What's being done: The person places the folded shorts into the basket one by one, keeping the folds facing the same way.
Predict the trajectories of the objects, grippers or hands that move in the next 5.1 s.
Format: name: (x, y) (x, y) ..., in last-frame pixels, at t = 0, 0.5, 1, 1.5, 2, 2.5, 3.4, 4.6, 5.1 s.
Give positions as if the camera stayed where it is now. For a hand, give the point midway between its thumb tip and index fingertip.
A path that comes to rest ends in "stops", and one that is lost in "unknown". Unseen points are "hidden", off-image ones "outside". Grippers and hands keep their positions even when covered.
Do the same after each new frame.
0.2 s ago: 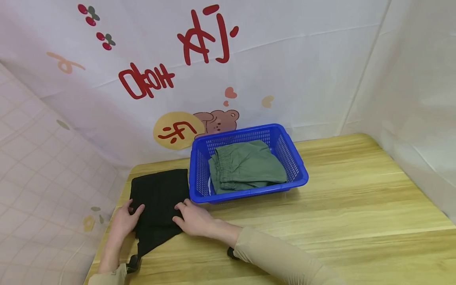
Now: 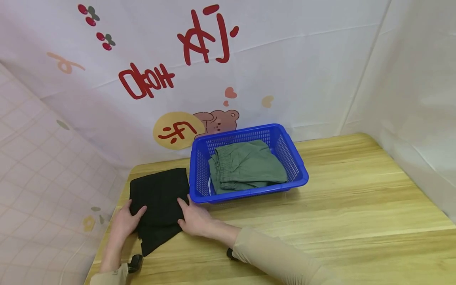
folded black shorts: (158, 207) (161, 214) (163, 224) (164, 229) (164, 232) (157, 234) (181, 218) (243, 191) (255, 189)
left hand: (135, 204) (137, 208) (138, 215) (141, 221) (143, 223) (137, 224) (158, 207) (212, 183) (226, 185)
right hand: (177, 211) (182, 202) (179, 209) (181, 210) (177, 214) (166, 220) (193, 204) (263, 177) (279, 174)

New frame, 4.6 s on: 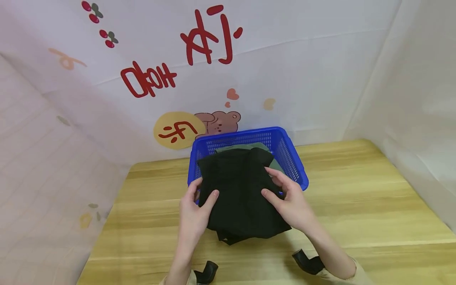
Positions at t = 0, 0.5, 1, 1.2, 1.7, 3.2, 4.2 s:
folded black shorts: (242, 194) (255, 192) (256, 195) (254, 194) (248, 184) (241, 154) hidden
left hand: (211, 185) (225, 187) (227, 187) (224, 187) (218, 178) (216, 142) unknown
right hand: (263, 180) (279, 178) (278, 179) (277, 178) (273, 166) (258, 134) unknown

